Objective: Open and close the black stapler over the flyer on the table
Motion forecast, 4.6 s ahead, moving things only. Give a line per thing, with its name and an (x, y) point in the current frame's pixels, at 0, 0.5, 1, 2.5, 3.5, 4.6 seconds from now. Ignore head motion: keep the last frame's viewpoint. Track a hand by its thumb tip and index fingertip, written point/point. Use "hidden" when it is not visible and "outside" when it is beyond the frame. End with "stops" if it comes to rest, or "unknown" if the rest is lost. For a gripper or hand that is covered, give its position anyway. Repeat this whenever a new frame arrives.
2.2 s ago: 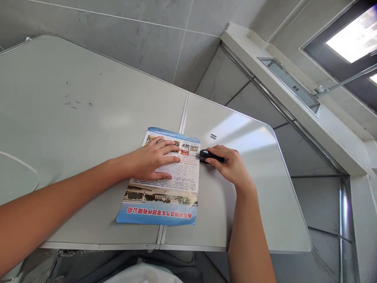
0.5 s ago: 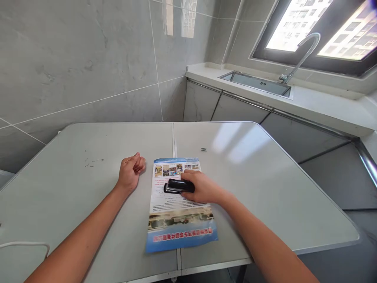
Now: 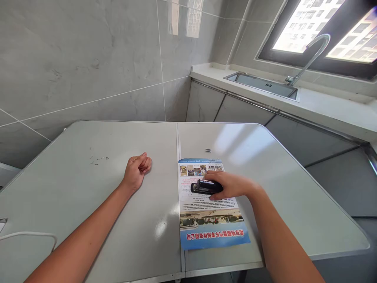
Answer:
black stapler: (207, 187) (210, 188) (210, 188) (165, 208) (147, 192) (152, 194)
blue and white printed flyer: (207, 201) (208, 200) (208, 200) (166, 221) (150, 203) (148, 209)
small strip of staples: (208, 150) (208, 150) (208, 150) hidden (154, 153) (152, 154)
left hand: (148, 154)/(136, 168) (149, 154)/(137, 168) (167, 162)/(165, 166) (174, 159)/(176, 156) (152, 152)/(152, 150) (131, 189)/(137, 189)
right hand: (212, 200)/(208, 189) (232, 156)/(237, 161) (222, 169)/(222, 169) (174, 214)/(161, 206) (150, 200)/(144, 189) (156, 205)/(149, 193)

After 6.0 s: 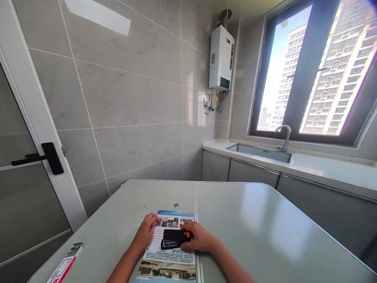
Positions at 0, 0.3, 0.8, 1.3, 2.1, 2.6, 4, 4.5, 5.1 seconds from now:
black stapler: (177, 239) (177, 239) (176, 239) (175, 238) (173, 240) (179, 234) (202, 235) (198, 237) (196, 236)
blue and white printed flyer: (171, 248) (171, 248) (171, 248) (171, 245) (167, 250) (174, 249) (197, 250) (197, 251) (193, 250)
left hand: (152, 228)/(159, 226) (154, 226)/(161, 223) (164, 212)/(167, 214) (163, 208)/(163, 214) (164, 209)/(163, 214) (167, 210)/(167, 214) (181, 239)/(187, 230) (182, 236)/(188, 231) (183, 240)/(185, 234)
right hand: (183, 250)/(180, 237) (183, 250)/(179, 237) (182, 251)/(178, 237) (184, 248)/(184, 235) (184, 251)/(183, 238) (187, 242)/(188, 235) (214, 242)/(209, 231) (208, 242)/(205, 230) (210, 232)/(209, 237)

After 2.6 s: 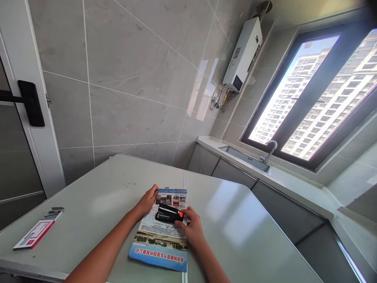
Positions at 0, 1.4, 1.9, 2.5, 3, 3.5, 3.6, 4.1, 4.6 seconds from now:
black stapler: (170, 215) (188, 219) (184, 220) (185, 219) (185, 221) (186, 219) (184, 219) (182, 221) (187, 217)
blue and white printed flyer: (165, 226) (186, 231) stops
left hand: (160, 191)/(158, 195) (170, 219)/(176, 212) (171, 216)/(176, 213) (174, 220)/(175, 215) (174, 225)/(173, 219) (174, 226)/(175, 218) (175, 226)/(175, 215) (172, 198)/(175, 209) (171, 200)/(173, 204)
right hand: (177, 222)/(178, 217) (200, 225)/(196, 216) (194, 225)/(193, 214) (200, 217)/(198, 221) (201, 215)/(204, 228) (189, 222)/(190, 212) (187, 223)/(187, 213) (192, 227)/(183, 220) (195, 222)/(190, 215)

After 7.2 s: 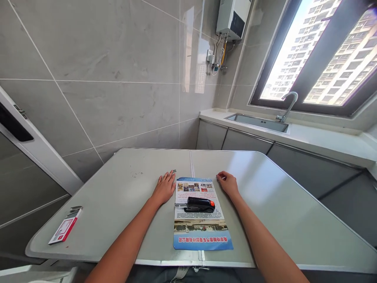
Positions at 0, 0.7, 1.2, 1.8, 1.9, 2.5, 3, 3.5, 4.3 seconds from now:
black stapler: (199, 205) (199, 205) (199, 205) (199, 205) (199, 205) (199, 205) (196, 193) stops
small strip of staples: (174, 171) (174, 171) (219, 177) (222, 177) (222, 177) (219, 172) stops
left hand: (175, 183)/(177, 175) (175, 183)/(176, 175) (175, 182)/(177, 172) (173, 181)/(178, 179) (174, 182)/(180, 180) (181, 187)/(181, 185) (184, 189)/(184, 185) (187, 194)/(187, 191) (188, 195)/(188, 194)
right hand: (218, 175)/(218, 177) (219, 178)/(221, 183) (222, 179)/(220, 177) (222, 180)/(217, 176) (221, 179)/(217, 175) (209, 183)/(209, 186) (199, 198)/(198, 194) stops

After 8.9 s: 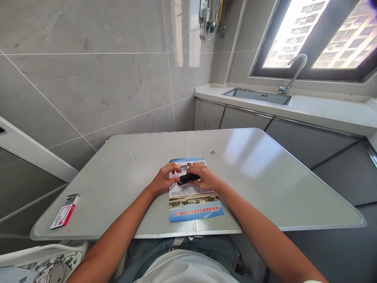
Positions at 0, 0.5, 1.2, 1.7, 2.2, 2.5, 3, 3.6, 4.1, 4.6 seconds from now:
black stapler: (190, 178) (217, 156) (216, 164) (213, 164) (214, 165) (220, 159) (188, 178) (220, 180) (225, 177) (223, 175)
blue and white printed flyer: (192, 188) (192, 188) (192, 188) (192, 188) (192, 188) (192, 188) (191, 189) (222, 190) (225, 188) (224, 187)
left hand: (182, 178)/(181, 175) (179, 176)/(184, 170) (183, 185)/(188, 173) (183, 185)/(188, 174) (183, 185)/(188, 174) (183, 185)/(187, 173) (167, 168)/(173, 164) (167, 170)/(172, 166) (181, 164)/(184, 164) (215, 158)/(217, 154)
right hand: (189, 182)/(187, 179) (217, 158)/(217, 157) (211, 165)/(207, 160) (210, 166)/(205, 164) (213, 167)/(208, 161) (223, 162)/(224, 160) (192, 181)/(192, 176) (221, 183)/(223, 178) (225, 181)/(222, 171) (225, 178)/(220, 170)

